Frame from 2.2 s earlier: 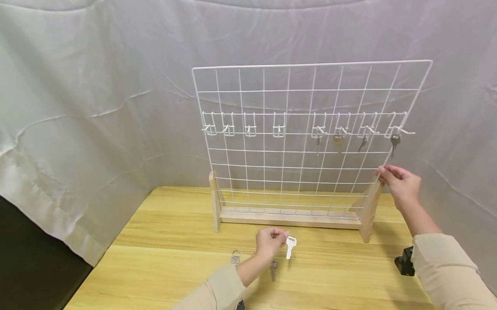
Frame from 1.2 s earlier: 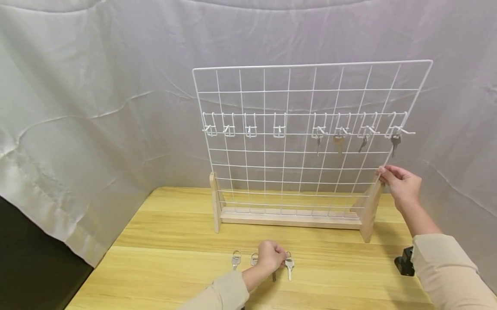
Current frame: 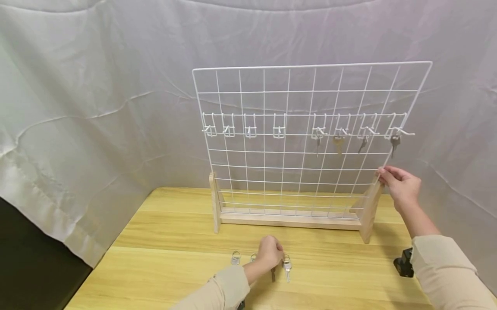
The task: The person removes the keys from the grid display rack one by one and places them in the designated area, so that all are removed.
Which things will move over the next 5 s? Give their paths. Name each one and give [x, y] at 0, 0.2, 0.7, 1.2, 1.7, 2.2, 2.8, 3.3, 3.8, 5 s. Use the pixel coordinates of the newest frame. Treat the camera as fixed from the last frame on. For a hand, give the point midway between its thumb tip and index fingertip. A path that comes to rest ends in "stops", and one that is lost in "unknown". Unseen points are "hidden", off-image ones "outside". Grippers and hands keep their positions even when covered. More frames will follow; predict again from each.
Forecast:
left hand: [285, 255] [283, 250] [272, 226] [246, 189] [217, 162] [212, 145] [217, 146] stops
right hand: [382, 168] [382, 168] [382, 168] [382, 168] [382, 168] [382, 168] [382, 168] [383, 171] [370, 178] [321, 135]

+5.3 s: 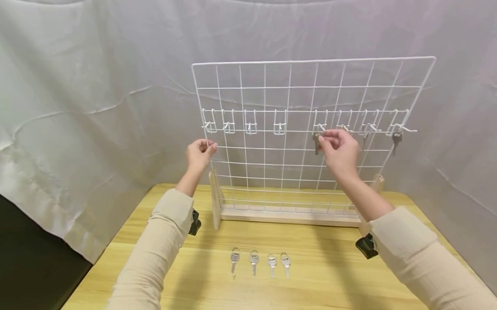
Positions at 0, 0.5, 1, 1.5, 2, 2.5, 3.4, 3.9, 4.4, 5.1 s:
silver key with ring: [316, 141] [322, 144] [323, 145] [308, 181] [307, 217] [305, 246] [302, 264] stops
right hand: [322, 136] [326, 135] [326, 137] [311, 173] [309, 210] [309, 239] [307, 257] [308, 260] [307, 259] [313, 239]

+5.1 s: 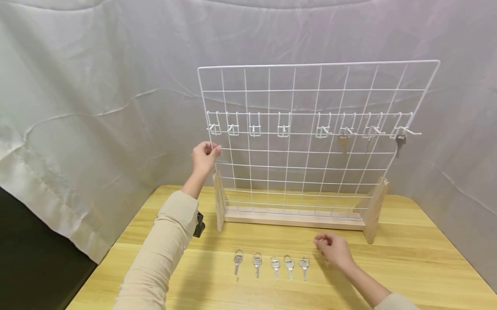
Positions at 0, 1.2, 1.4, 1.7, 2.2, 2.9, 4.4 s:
right hand: [317, 241] [350, 143] [347, 140] [345, 138] [347, 136] [348, 138] [357, 143]

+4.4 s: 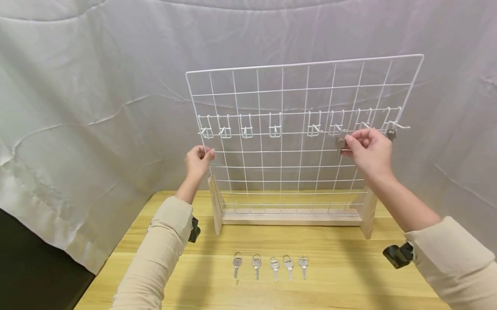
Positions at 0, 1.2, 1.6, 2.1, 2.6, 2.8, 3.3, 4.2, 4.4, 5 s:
silver key with ring: [341, 145] [322, 219] [322, 237] [321, 258] [319, 268] stops
right hand: [349, 140] [330, 213] [329, 231] [328, 250] [325, 260] [325, 260] [324, 260] [327, 233] [333, 217] [366, 159]

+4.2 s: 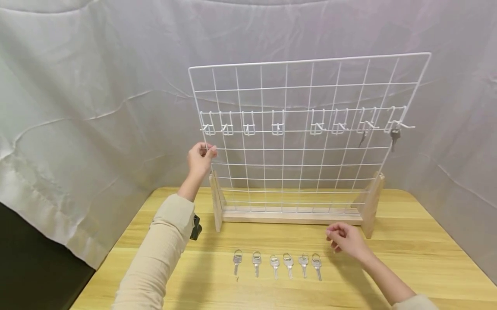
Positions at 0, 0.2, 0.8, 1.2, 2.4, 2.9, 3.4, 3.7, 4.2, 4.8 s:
silver key with ring: [363, 137] [363, 137] [363, 137] [363, 137] [366, 136] [366, 140] [372, 142] [373, 142] [378, 144] [357, 200]
right hand: [328, 232] [334, 216] [369, 159] [379, 140] [373, 132] [375, 132] [378, 133] [379, 134] [383, 138] [364, 192]

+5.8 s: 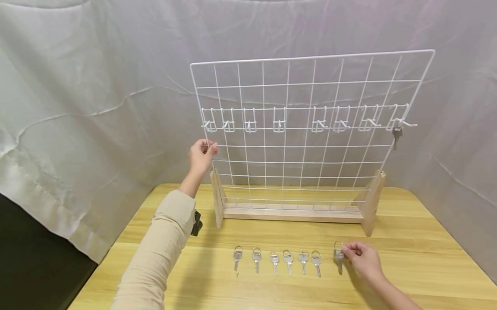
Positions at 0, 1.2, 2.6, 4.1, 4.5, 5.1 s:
right hand: [345, 250] [339, 259] [342, 257] [410, 128] [404, 126] [406, 130]

